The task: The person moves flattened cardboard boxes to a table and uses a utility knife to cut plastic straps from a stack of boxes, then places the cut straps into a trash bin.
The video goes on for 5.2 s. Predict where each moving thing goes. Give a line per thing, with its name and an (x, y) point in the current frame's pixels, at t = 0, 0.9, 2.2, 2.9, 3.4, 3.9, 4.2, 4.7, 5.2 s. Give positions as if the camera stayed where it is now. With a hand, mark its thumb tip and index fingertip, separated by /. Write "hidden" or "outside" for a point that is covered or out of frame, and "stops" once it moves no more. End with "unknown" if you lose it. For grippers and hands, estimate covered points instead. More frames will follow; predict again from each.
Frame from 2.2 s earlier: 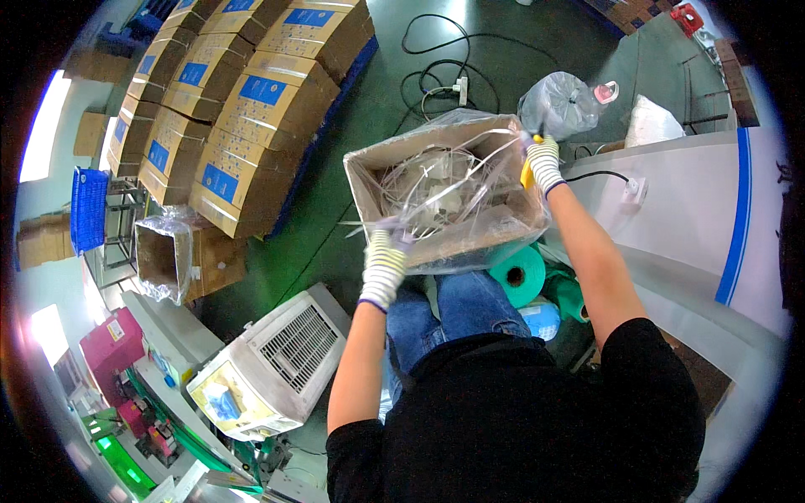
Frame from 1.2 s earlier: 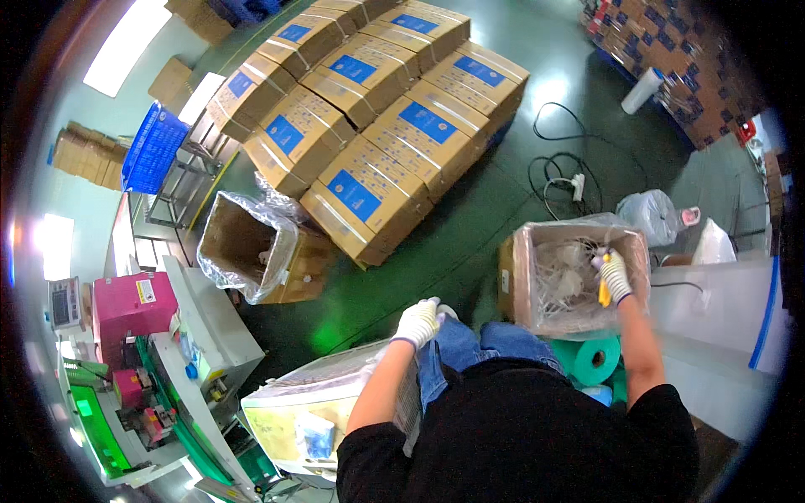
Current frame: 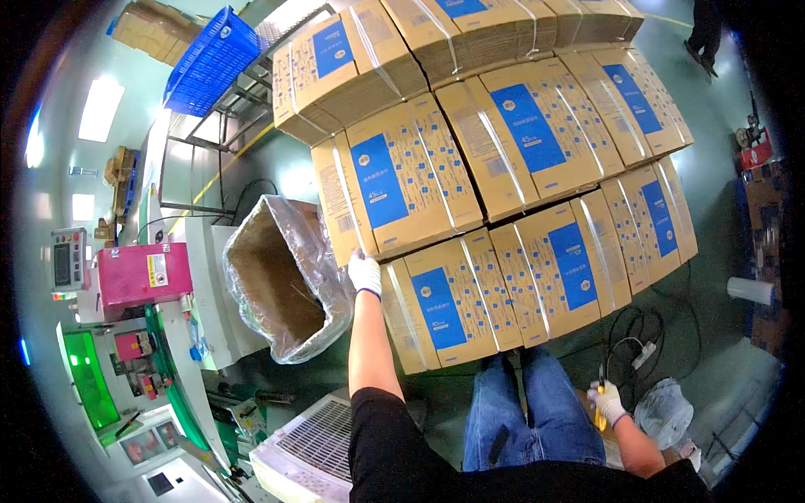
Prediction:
yellow utility knife: (600, 405) (581, 405) (554, 341) (421, 335) (403, 329) (532, 290) (529, 303) (525, 297) (541, 266)
bundle of flattened cardboard boxes: (396, 179) (396, 193) (458, 319) (462, 324) (461, 327) (460, 320) stops
bunch of white plastic straps: (347, 201) (339, 198) (404, 330) (415, 321) (419, 350) (411, 454) (442, 412) (472, 371) (498, 313)
left hand: (369, 256)/(365, 253) (361, 246)/(363, 251) (422, 376)/(421, 375) (437, 358)/(430, 353) (423, 356)/(436, 365) (401, 496)/(405, 502) (469, 377)/(473, 377) (482, 338)/(490, 338) (511, 315)/(518, 314)
right hand: (591, 395)/(593, 387) (570, 395)/(574, 387) (538, 322)/(542, 316) (422, 342)/(425, 332) (405, 332)/(401, 321) (533, 301)/(548, 297) (532, 311)/(546, 303) (528, 309)/(540, 301) (511, 299)/(514, 293)

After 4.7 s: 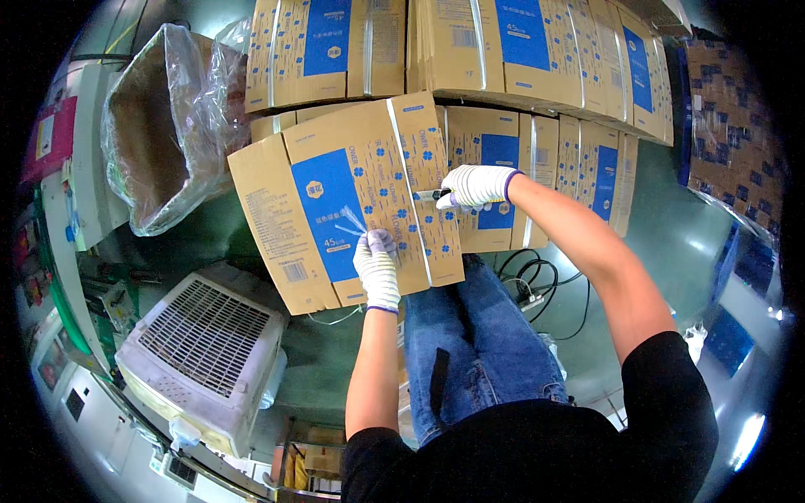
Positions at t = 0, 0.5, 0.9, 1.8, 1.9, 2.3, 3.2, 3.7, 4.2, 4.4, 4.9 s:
yellow utility knife: (443, 194) (477, 163) (529, 212) (650, 260) (631, 275) (595, 262) (546, 243) (539, 231) (541, 121) (490, 102) (495, 94)
bunch of white plastic straps: (352, 270) (401, 204) (432, 212) (522, 237) (550, 189) (491, 231) (473, 279) (442, 302) (337, 344) (370, 380) (376, 379)
left hand: (373, 231)/(384, 234) (417, 212)/(426, 213) (404, 242)/(407, 241) (533, 152)/(533, 163) (557, 111)/(559, 124) (469, 205)/(457, 211) (424, 278)/(438, 282) (408, 311)/(413, 317) (339, 344)/(355, 358) (363, 375)/(375, 385) (404, 408)/(409, 409)
right hand: (443, 210)/(459, 206) (425, 190)/(430, 184) (396, 322)/(398, 298) (623, 265)/(622, 260) (612, 272)/(613, 270) (594, 270)/(593, 265) (524, 221)/(526, 225) (517, 207)/(520, 210) (520, 94)/(522, 88) (471, 69)/(476, 73) (477, 64)/(491, 66)

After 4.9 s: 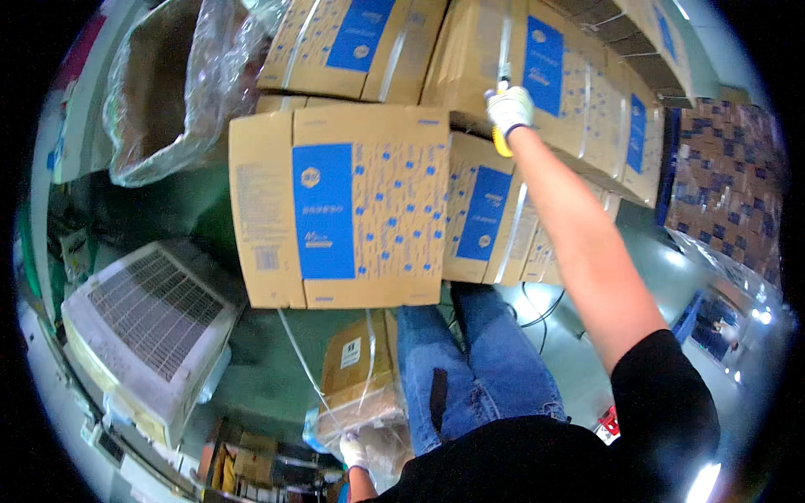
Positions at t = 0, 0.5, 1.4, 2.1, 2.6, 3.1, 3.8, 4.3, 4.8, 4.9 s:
yellow utility knife: (502, 126) (507, 117) (507, 94) (513, 112) (690, 154) hidden hidden (504, 318) (438, 429) (391, 411)
bundle of flattened cardboard boxes: (528, 69) (528, 69) (528, 69) (520, 68) (611, 62) (573, 74) (340, 180) (343, 212) (330, 261) (323, 262)
bunch of white plastic straps: (324, 396) (334, 378) (350, 367) (356, 373) (322, 378) (262, 465) (246, 410) (176, 333) (209, 364) (211, 359)
left hand: (350, 430)/(355, 432) (354, 408)/(361, 413) (378, 402)/(387, 406) (381, 400)/(391, 405) (338, 407)/(334, 402) outside (194, 384)/(200, 381) (207, 297)/(219, 299) (222, 309)/(231, 307) (227, 305)/(237, 302)
right hand: (493, 93)/(504, 99) (494, 90)/(507, 99) (500, 78)/(507, 81) (500, 64)/(504, 74) (691, 76)/(672, 64) (713, 65)/(692, 55) (419, 192)/(435, 178) (474, 255)/(478, 255) (418, 390)/(415, 387) (379, 418)/(395, 411)

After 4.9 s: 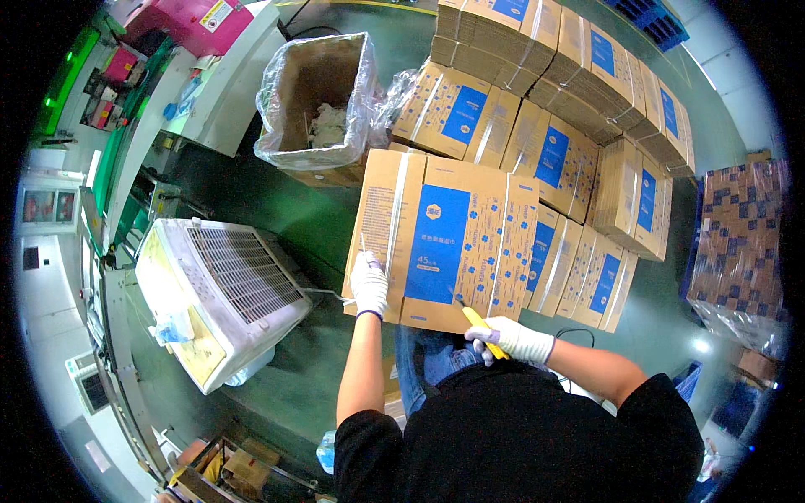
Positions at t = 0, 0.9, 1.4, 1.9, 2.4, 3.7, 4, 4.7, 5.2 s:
yellow utility knife: (479, 327) (440, 196) (547, 265) (513, 248) (543, 212) (255, 189) (272, 239) (177, 287) (175, 287)
bunch of white plastic straps: (330, 294) (349, 287) (275, 394) (399, 309) (393, 294) (180, 149) (258, 245) (281, 320) (192, 298)
left hand: (369, 253)/(369, 259) (387, 245)/(394, 249) (215, 426)/(213, 422) (489, 262)/(492, 270) (465, 286)/(462, 290) (83, 76)/(97, 57) (248, 277)/(241, 232) (271, 331)/(275, 327) (180, 286)/(190, 288)
right hand: (473, 325)/(478, 335) (435, 199)/(437, 186) (538, 267)/(550, 278) (517, 261)/(525, 255) (535, 224)/(544, 215) (239, 217)/(243, 193) (260, 267)/(262, 258) (186, 299)/(178, 279) (170, 283)/(174, 288)

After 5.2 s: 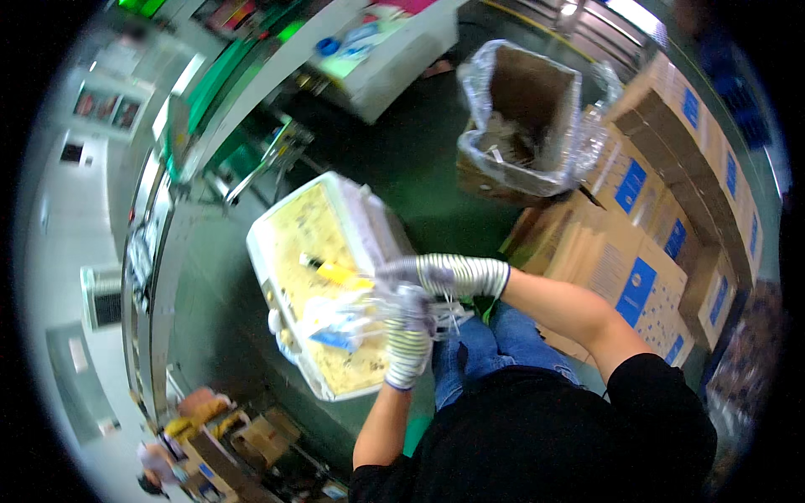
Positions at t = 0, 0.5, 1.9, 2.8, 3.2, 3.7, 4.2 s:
bundle of flattened cardboard boxes: (619, 283) (619, 283) (619, 283) (612, 294) (608, 307) (587, 322) (602, 294)
bunch of white plastic straps: (409, 308) (511, 185) (527, 118) (528, 130) (541, 115) hidden hidden
left hand: (419, 296)/(428, 300) (475, 181)/(478, 176) (518, 118)/(522, 108) (531, 99)/(530, 100) (529, 109)/(515, 93) (529, 283)/(530, 290) (589, 270)/(581, 251)
right hand: (411, 291)/(389, 290) (581, 183)/(582, 188) (544, 128)/(549, 116) (648, 262)/(650, 257) (663, 297)/(664, 292) (665, 339)/(649, 337) (644, 351)/(648, 354)

